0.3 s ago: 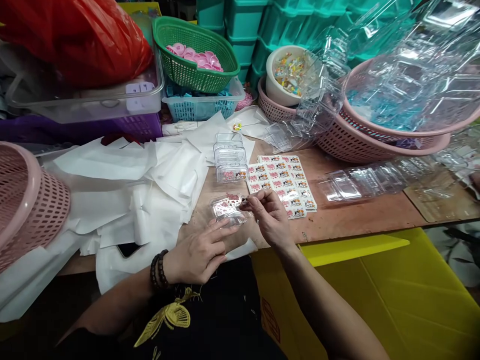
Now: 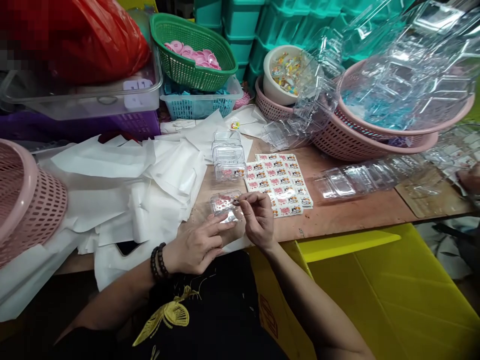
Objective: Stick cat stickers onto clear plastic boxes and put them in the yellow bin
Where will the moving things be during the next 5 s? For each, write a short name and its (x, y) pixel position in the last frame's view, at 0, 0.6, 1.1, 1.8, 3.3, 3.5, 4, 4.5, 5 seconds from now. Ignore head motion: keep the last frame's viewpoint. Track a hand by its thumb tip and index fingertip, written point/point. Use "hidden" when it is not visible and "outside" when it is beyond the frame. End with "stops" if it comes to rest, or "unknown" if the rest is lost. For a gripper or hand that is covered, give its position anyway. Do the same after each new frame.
cat sticker sheet: (234, 246) (228, 248) (232, 245) (231, 244) (232, 244) (233, 244) (227, 245) (221, 245) (215, 247)
clear plastic box: (227, 209) (229, 202) (229, 204) (226, 203) (227, 204) (229, 204) (226, 197) (224, 195) (227, 190)
cat sticker: (227, 204) (238, 201) (245, 197) (227, 210) (230, 215) (234, 215) hidden hidden hidden
left hand: (220, 250)/(219, 255) (221, 244)/(220, 249) (219, 245)/(216, 251) (219, 246)/(219, 250) (220, 243)/(220, 247) (220, 244)/(219, 248) (208, 245)/(210, 251) (203, 242)/(204, 248) (197, 235)/(198, 240)
right hand: (244, 204)/(247, 205) (252, 204)/(254, 208) (262, 199)/(264, 202) (232, 202)/(244, 204) (238, 208)/(246, 210) (254, 206)/(254, 203) (240, 194)/(236, 192) (234, 190)/(229, 170) (238, 195)/(231, 177)

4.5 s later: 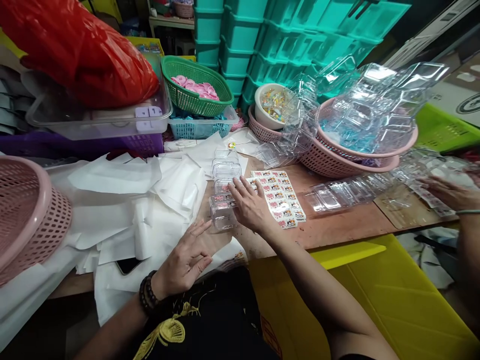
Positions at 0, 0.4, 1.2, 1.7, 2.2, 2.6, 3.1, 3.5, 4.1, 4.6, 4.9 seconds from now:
cat sticker sheet: (225, 259) (219, 262) (217, 260) (258, 254) (262, 272) (253, 267) (233, 268) (239, 262) (245, 239) (230, 253) (229, 253)
clear plastic box: (227, 166) (227, 166) (227, 166) (227, 166) (227, 166) (227, 166) (227, 166) (227, 166) (239, 188) (230, 194) (228, 193)
cat sticker: hidden hidden hidden hidden hidden hidden hidden (273, 226) (249, 176) (233, 198) (228, 201)
left hand: (207, 257)/(208, 263) (202, 249)/(202, 255) (203, 245)/(199, 253) (248, 231)/(235, 239) (252, 233)/(243, 238) (256, 240)/(248, 237) (243, 250)/(228, 251) (230, 237)/(220, 239) (236, 225)/(228, 222) (223, 241)/(223, 242) (223, 240)/(224, 243)

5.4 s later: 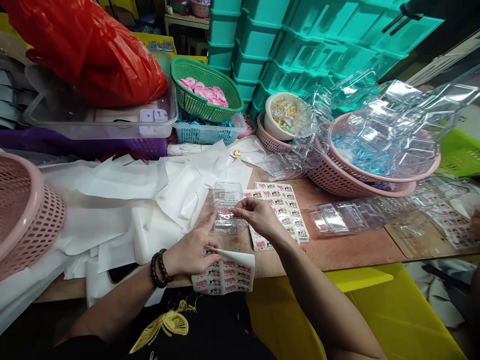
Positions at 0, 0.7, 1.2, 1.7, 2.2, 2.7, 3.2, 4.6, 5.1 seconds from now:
cat sticker sheet: (224, 272) (222, 273) (227, 285) (226, 303) (227, 289) (228, 239) (231, 236) (229, 264) (211, 264)
clear plastic box: (228, 207) (229, 208) (231, 210) (231, 210) (231, 210) (231, 201) (231, 200) (232, 202) (241, 196)
cat sticker: hidden hidden hidden hidden (225, 256) (230, 187) (229, 187) (231, 187) hidden
left hand: (219, 257)/(220, 259) (216, 253)/(217, 256) (222, 256)/(220, 253) (228, 247)/(223, 254) (231, 259)/(226, 262) (228, 221)/(227, 219) (231, 221)/(230, 217) (227, 226)/(227, 201) unknown
right hand: (227, 209)/(235, 211) (247, 203)/(255, 196) (232, 263)/(233, 251) (236, 251)/(233, 251) (246, 275)/(235, 278) (230, 182)/(241, 185) (232, 184)/(239, 184) (243, 190)/(244, 206) (238, 212)/(244, 188)

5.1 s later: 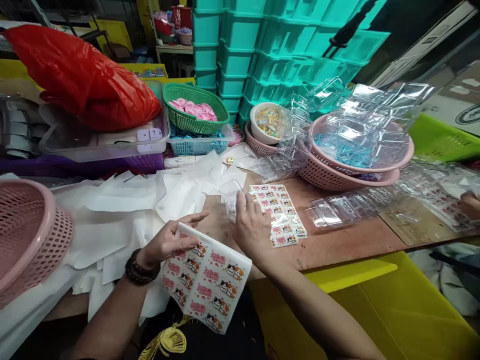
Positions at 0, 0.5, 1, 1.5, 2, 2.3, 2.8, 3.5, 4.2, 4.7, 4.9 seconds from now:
cat sticker sheet: (210, 265) (192, 266) (220, 288) (228, 315) (241, 285) (242, 283) (244, 281) (243, 283) (245, 305) (233, 293) (235, 293)
clear plastic box: (235, 200) (229, 218) stops
cat sticker: hidden hidden hidden hidden hidden hidden hidden hidden hidden (230, 271) (234, 281)
right hand: (233, 215)/(237, 192) (239, 230)/(232, 218) (230, 271)/(237, 274) (246, 278)/(239, 277) (258, 233)/(262, 235) (244, 227)/(251, 229) (244, 226)/(250, 228) (252, 225)/(256, 208) (241, 273)/(241, 277) (244, 283)/(235, 284) (255, 281)/(250, 293)

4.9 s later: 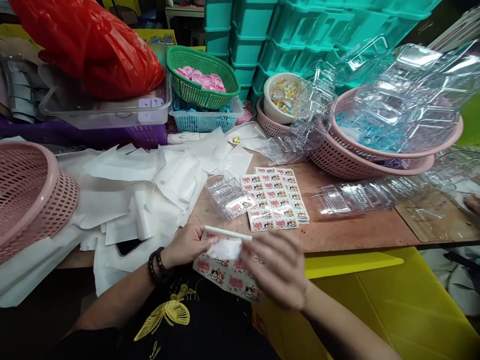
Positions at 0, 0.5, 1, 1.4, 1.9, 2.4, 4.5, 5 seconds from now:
cat sticker sheet: (227, 263) (230, 234) (229, 231) (229, 231) (229, 231) (227, 236) (301, 262) (350, 218)
cat sticker: (225, 249) (225, 189) (225, 187) (225, 188) (225, 189) (224, 192) hidden hidden
left hand: (223, 238)/(225, 240) (216, 224)/(220, 225) (215, 220)/(218, 222) (215, 221)/(218, 223) (215, 220)/(219, 223) (216, 221)/(217, 225) (295, 229)/(299, 227) (336, 203)/(349, 199)
right hand: (245, 252)/(239, 261) (225, 182)/(235, 184) (225, 182)/(234, 184) (226, 183)/(234, 184) (225, 184)/(233, 184) (231, 183)/(238, 175) unknown

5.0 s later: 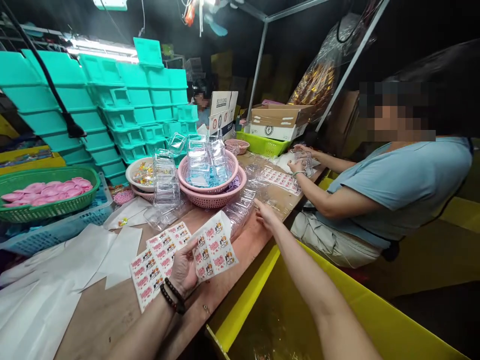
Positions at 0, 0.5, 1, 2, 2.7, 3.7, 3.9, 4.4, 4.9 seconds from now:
cat sticker sheet: (214, 247) (207, 252) (175, 244) (80, 271) outside outside outside outside outside
row of nested clear plastic boxes: (241, 208) (233, 215) (221, 224) outside outside outside outside outside outside
cat sticker: hidden hidden hidden hidden hidden hidden outside (80, 265) (59, 300)
left hand: (200, 240)/(205, 232) (192, 241)/(197, 233) (167, 235)/(177, 227) (74, 256)/(83, 256) outside outside outside outside outside

